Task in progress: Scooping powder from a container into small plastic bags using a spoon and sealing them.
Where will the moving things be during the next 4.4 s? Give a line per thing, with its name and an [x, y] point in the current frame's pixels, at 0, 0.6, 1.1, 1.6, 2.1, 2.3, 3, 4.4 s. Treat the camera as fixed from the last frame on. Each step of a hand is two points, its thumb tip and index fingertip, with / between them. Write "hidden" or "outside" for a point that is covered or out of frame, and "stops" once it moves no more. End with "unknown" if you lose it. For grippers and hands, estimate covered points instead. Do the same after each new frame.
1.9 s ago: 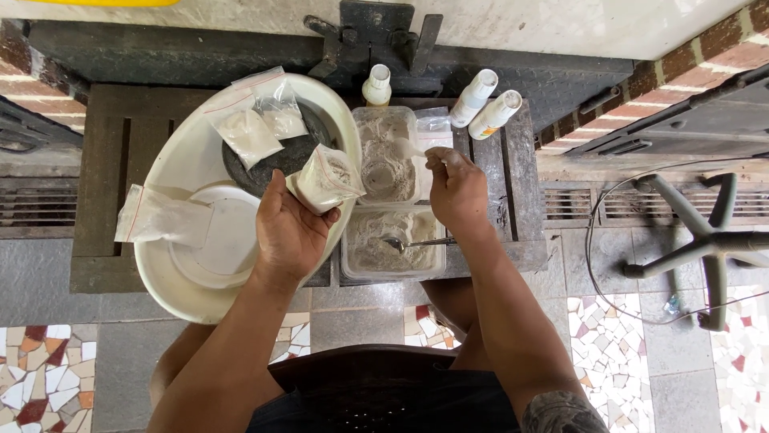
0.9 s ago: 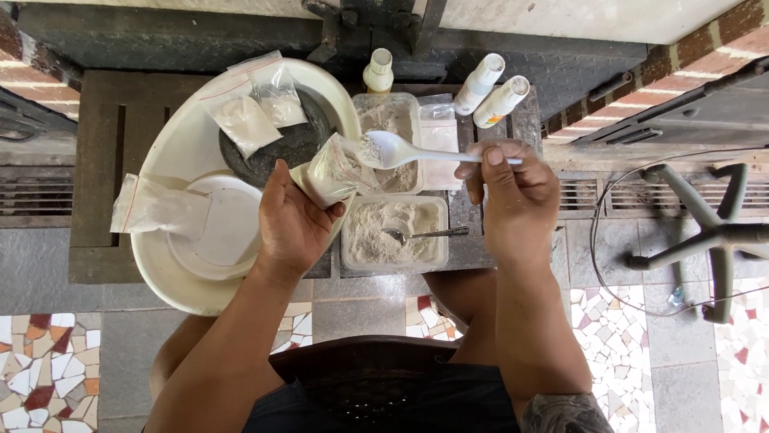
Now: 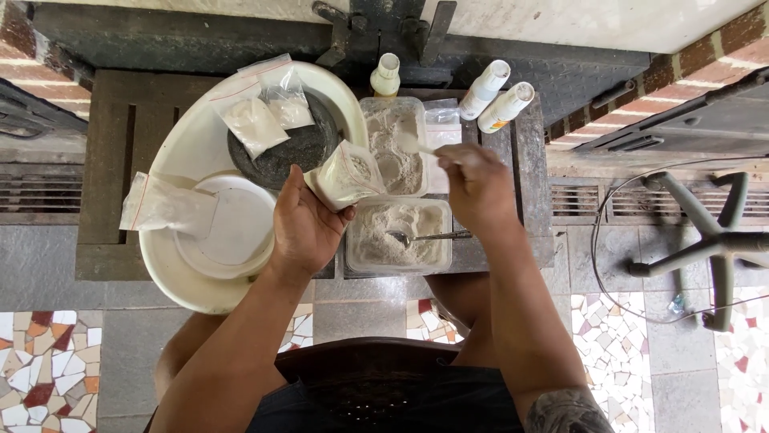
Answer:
small zip bag full of powder: [347, 176] [356, 189] [367, 190] [427, 164] [396, 193] [396, 190] [407, 186] [216, 185]
left hand: [291, 165]/[335, 169] [305, 174]/[345, 174] [320, 177]/[364, 176] [347, 179]/[361, 185] [363, 188]/[399, 189] [356, 193]/[381, 183] [351, 183]/[363, 172] [203, 190]/[199, 198]
right hand: [451, 159]/[440, 159] [383, 209]/[387, 190] [384, 208]/[385, 204] [437, 172]/[439, 177] [417, 199]/[419, 205] [420, 194]/[428, 196] [421, 183]/[426, 188] [422, 181]/[425, 167]

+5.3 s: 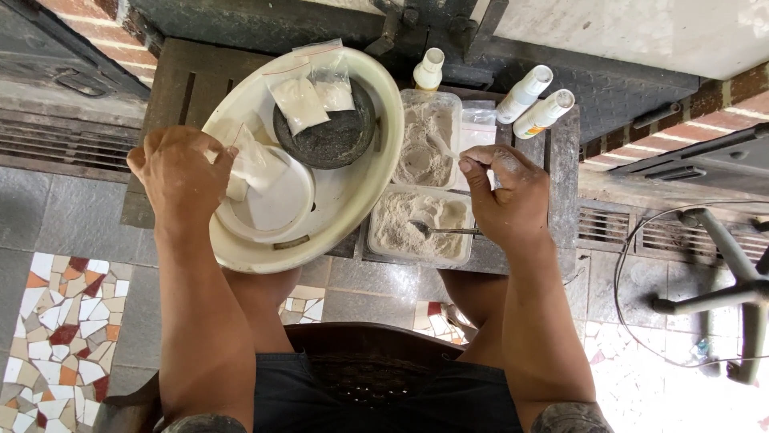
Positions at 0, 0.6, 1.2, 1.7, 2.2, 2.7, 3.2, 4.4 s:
small clear zip bag: [477, 129] [477, 129] [477, 129] [477, 129] [477, 129] [477, 129] [477, 129] [412, 165]
left hand: [231, 152]/[221, 157] [231, 159]/[226, 164] [376, 187]/[385, 182] [398, 174]/[412, 163] [356, 153]/[432, 146] [362, 148]/[373, 126] [374, 167]/[374, 161] [387, 176]/[404, 148]
right hand: [468, 159]/[465, 158] [463, 161]/[462, 155] [432, 180]/[435, 184] [419, 180]/[406, 169] [387, 193]/[391, 200] [503, 163]/[501, 156] [472, 184]/[495, 174] [414, 202]/[406, 202]

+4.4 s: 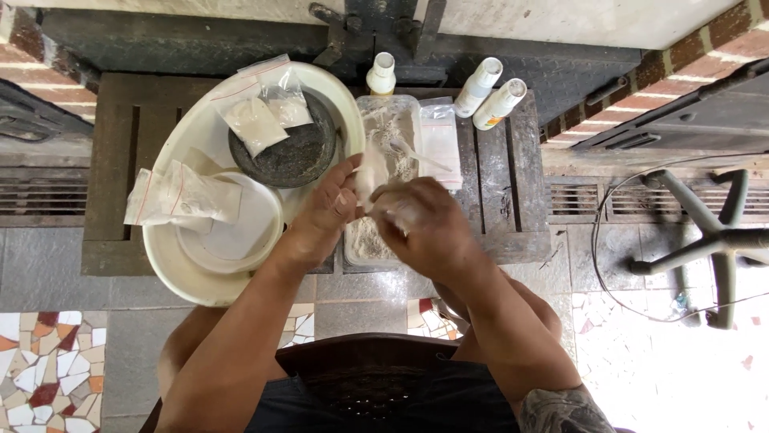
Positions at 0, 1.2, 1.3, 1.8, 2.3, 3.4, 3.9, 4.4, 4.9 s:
white plastic spoon: [421, 158] [421, 158] [421, 158] [421, 158] [421, 158] [421, 158] [419, 158] [410, 153] [398, 166]
small clear zip bag: [370, 180] [364, 202] [364, 203] [356, 215] [367, 220] [362, 224] [339, 206] [328, 199] [328, 195]
left hand: [349, 193]/[365, 158] [377, 225]/[352, 146] [380, 232]/[362, 156] [366, 202]/[358, 198] [378, 201]/[375, 194] [368, 206]/[362, 206] [357, 199]/[347, 193] [348, 192]/[336, 186] [353, 190]/[337, 188]
right hand: [382, 212]/[373, 213] [377, 218]/[372, 223] [383, 216]/[375, 224] [367, 251]/[345, 224] [354, 266]/[363, 245] [364, 279]/[351, 237] [430, 166]/[434, 153] [420, 159]/[415, 156] [400, 173]/[398, 170]

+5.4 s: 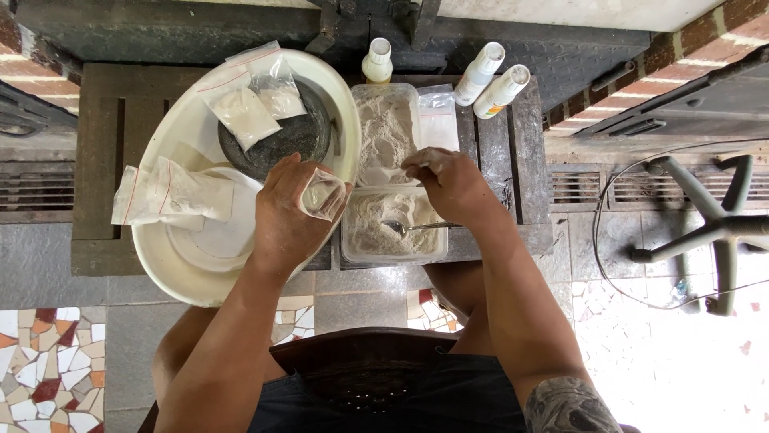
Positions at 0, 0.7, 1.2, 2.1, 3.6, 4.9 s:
white plastic spoon: [400, 171] [417, 164] [423, 164] [431, 133] [425, 136] [396, 160]
right hand: [411, 170]/[403, 170] [438, 156]/[425, 159] [443, 152]/[431, 155] [444, 136]/[439, 135] [433, 141]/[429, 136] [404, 162]/[399, 160]

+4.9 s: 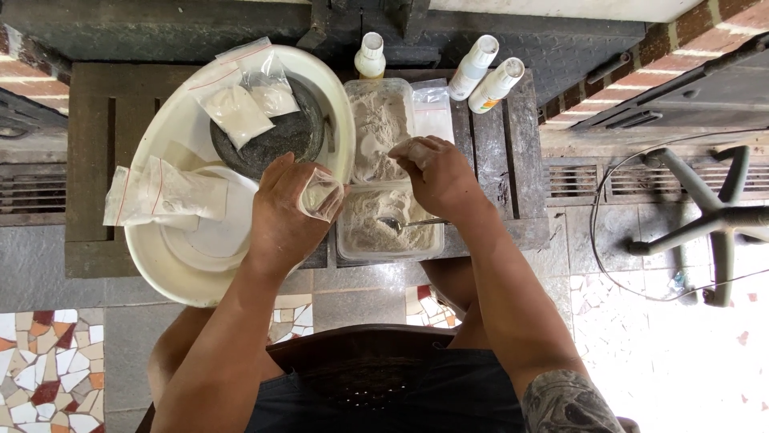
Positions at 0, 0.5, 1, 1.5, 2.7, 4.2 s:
white plastic spoon: [389, 156] [402, 157] [408, 119] [416, 126] [432, 124] [431, 122]
right hand: [398, 158]/[393, 157] [419, 159]/[407, 162] [422, 137]/[413, 133] [426, 129]/[423, 128] [459, 116]/[447, 122] [470, 122]/[455, 124]

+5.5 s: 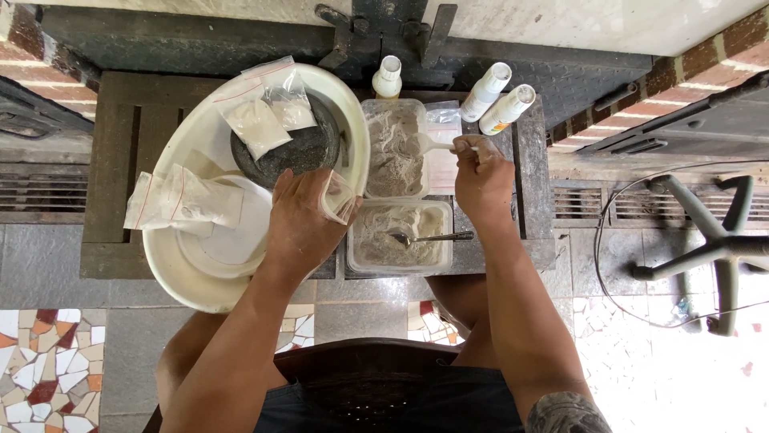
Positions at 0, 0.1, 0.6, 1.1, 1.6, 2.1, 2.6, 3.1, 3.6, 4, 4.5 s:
white plastic spoon: [442, 146] [442, 145] [437, 148] [454, 145] [413, 187] [424, 174] [426, 148] [442, 142] [432, 147] [431, 150] [452, 142]
right hand: [464, 144]/[455, 146] [469, 141]/[459, 143] [464, 143]/[457, 145] [489, 139]/[473, 143] [468, 169]/[449, 182] [474, 174]/[452, 177] [448, 151]/[446, 149] [459, 147]/[455, 145] [452, 148]/[447, 147] [454, 147]/[446, 147] [490, 136]/[474, 138]

